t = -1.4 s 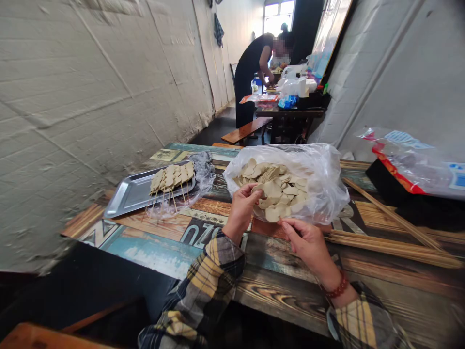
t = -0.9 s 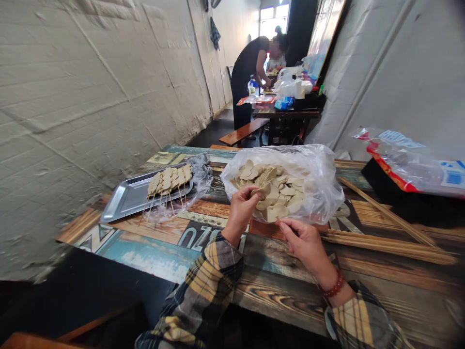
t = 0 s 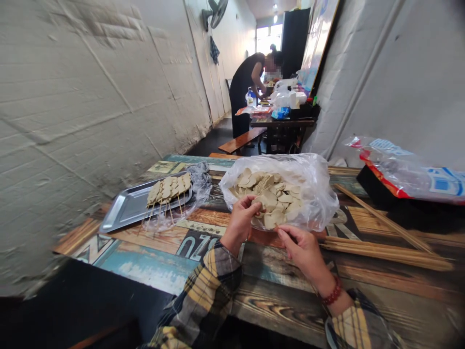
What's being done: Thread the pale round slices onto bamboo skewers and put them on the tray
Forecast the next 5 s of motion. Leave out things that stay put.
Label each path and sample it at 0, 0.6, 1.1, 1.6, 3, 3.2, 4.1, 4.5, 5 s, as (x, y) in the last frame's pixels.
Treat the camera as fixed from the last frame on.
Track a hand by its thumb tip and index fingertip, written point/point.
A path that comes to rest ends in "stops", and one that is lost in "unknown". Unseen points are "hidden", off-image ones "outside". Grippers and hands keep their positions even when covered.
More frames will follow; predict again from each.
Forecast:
left hand: (264, 204)/(260, 201) (261, 204)/(259, 204) (262, 206)/(261, 207) (262, 205)/(263, 207) (269, 210)/(267, 208) (265, 205)/(266, 209) (262, 202)/(263, 207) (263, 203)/(264, 204) (260, 200)/(263, 201)

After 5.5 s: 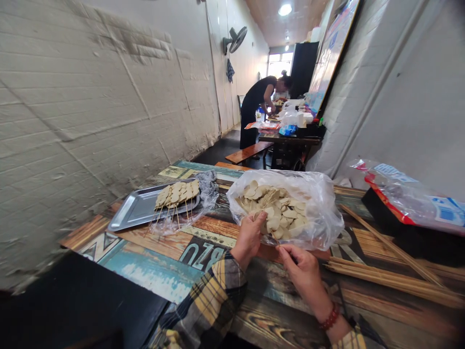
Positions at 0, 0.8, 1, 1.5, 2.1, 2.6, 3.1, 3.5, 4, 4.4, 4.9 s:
bamboo skewer: (274, 243) (299, 229) (299, 228) (298, 228) (298, 231) (286, 238) (281, 241) stops
pale round slice: hidden (297, 227) (297, 226) (296, 225) (295, 227) (283, 236) (277, 239) stops
pale round slice: (268, 224) (293, 220) (294, 219) (292, 217) (291, 220) (277, 228) (271, 230) stops
left hand: (268, 212)/(271, 217) (263, 207)/(265, 208) (265, 213)/(266, 214) (265, 227)/(264, 226) (270, 217)/(265, 214) (264, 214)/(261, 210) (261, 214)/(256, 204) (258, 212)/(253, 201) (259, 213)/(255, 202) (261, 213)/(257, 202) (264, 216)/(259, 203)
right hand: (280, 248)/(276, 253) (302, 234)/(297, 237) (305, 234)/(300, 237) (304, 234)/(297, 237) (302, 235)/(298, 240) (293, 243)/(288, 246) (288, 247)/(284, 252) stops

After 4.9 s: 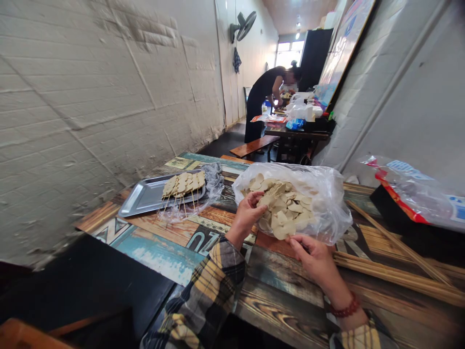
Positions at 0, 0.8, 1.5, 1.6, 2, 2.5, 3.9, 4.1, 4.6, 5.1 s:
pale round slice: (264, 201) (261, 202) (262, 204) (262, 204) (263, 204) (267, 206) (270, 211) stops
left hand: (270, 208)/(265, 195) (266, 203)/(262, 196) (267, 204)/(264, 200) (267, 205)/(264, 201) (267, 206)/(265, 203) (271, 209)/(268, 208) stops

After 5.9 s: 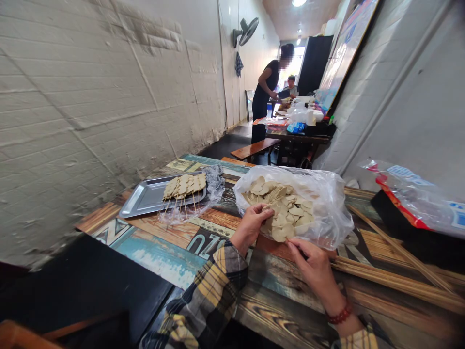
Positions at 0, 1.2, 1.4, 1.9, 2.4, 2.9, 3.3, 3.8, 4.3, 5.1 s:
pale round slice: (280, 235) (281, 235) (281, 234) (281, 230) (275, 227) (275, 230) (276, 229) (278, 230) (280, 228) (289, 227)
pale round slice: (279, 225) (282, 225) (282, 224) (283, 221) (275, 219) (275, 221) (276, 221) (279, 222) (281, 220) (290, 220)
pale round slice: (271, 213) (273, 215) (273, 214) (278, 214) (271, 211) (273, 213) (274, 213) (277, 215) (280, 212) (286, 216)
left hand: (276, 212)/(272, 213) (280, 217)/(276, 216) (276, 210)/(275, 212) (280, 211)/(283, 213) (271, 205)/(273, 207) (273, 207)/(273, 210) (274, 207)/(274, 210) (277, 209)/(277, 215) (273, 203)/(278, 207) (288, 219)/(285, 217)

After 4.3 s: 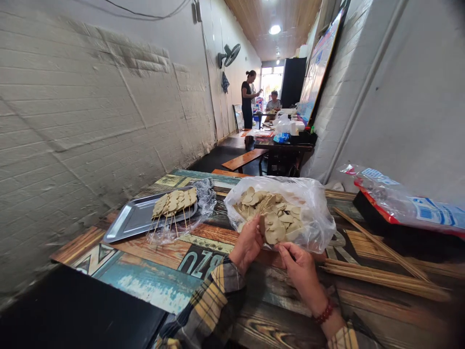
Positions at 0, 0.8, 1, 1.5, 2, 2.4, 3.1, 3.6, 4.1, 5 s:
bamboo skewer: (275, 241) (280, 240) (282, 239) (295, 232) (293, 231) (293, 231) (280, 244) (274, 251) stops
pale round slice: (272, 238) (280, 235) (281, 235) (294, 229) (290, 228) (290, 228) (277, 243) (272, 250) stops
pale round slice: (272, 230) (280, 229) (282, 229) (290, 220) (287, 219) (287, 219) (271, 234) (265, 242) stops
pale round slice: (270, 222) (275, 225) (276, 224) (288, 211) (285, 210) (285, 210) (266, 225) (259, 232) stops
pale round slice: hidden hidden hidden hidden (261, 216) (263, 218) (252, 214) (246, 211) (245, 211) (249, 210)
left hand: (262, 214)/(268, 217) (277, 228)/(275, 226) (277, 227)/(276, 226) (263, 219)/(263, 219) (271, 229)/(268, 224) (266, 223)/(270, 221) (255, 216)/(252, 210) (247, 212)/(245, 209) (247, 212)/(244, 209) (251, 213)/(249, 213)
right hand: (279, 245)/(276, 254) (280, 244)/(277, 253) (283, 244)/(281, 251) (302, 237)/(297, 236) (299, 237)/(292, 238) (299, 237)/(292, 240) (287, 248)/(283, 255) (281, 257)/(278, 264) stops

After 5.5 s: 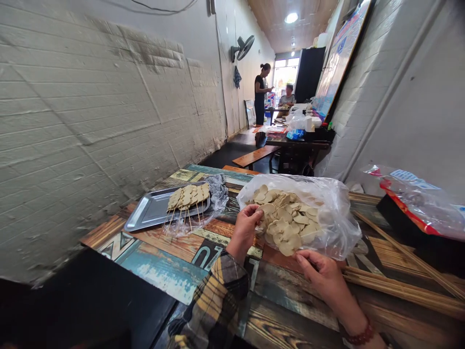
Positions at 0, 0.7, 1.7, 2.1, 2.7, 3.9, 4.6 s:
pale round slice: (262, 211) (261, 215) (262, 213) (267, 214) (270, 215) stops
left hand: (266, 212)/(262, 211) (263, 212)/(259, 212) (266, 213)/(263, 214) (271, 215)/(267, 217) (272, 216)/(273, 213) stops

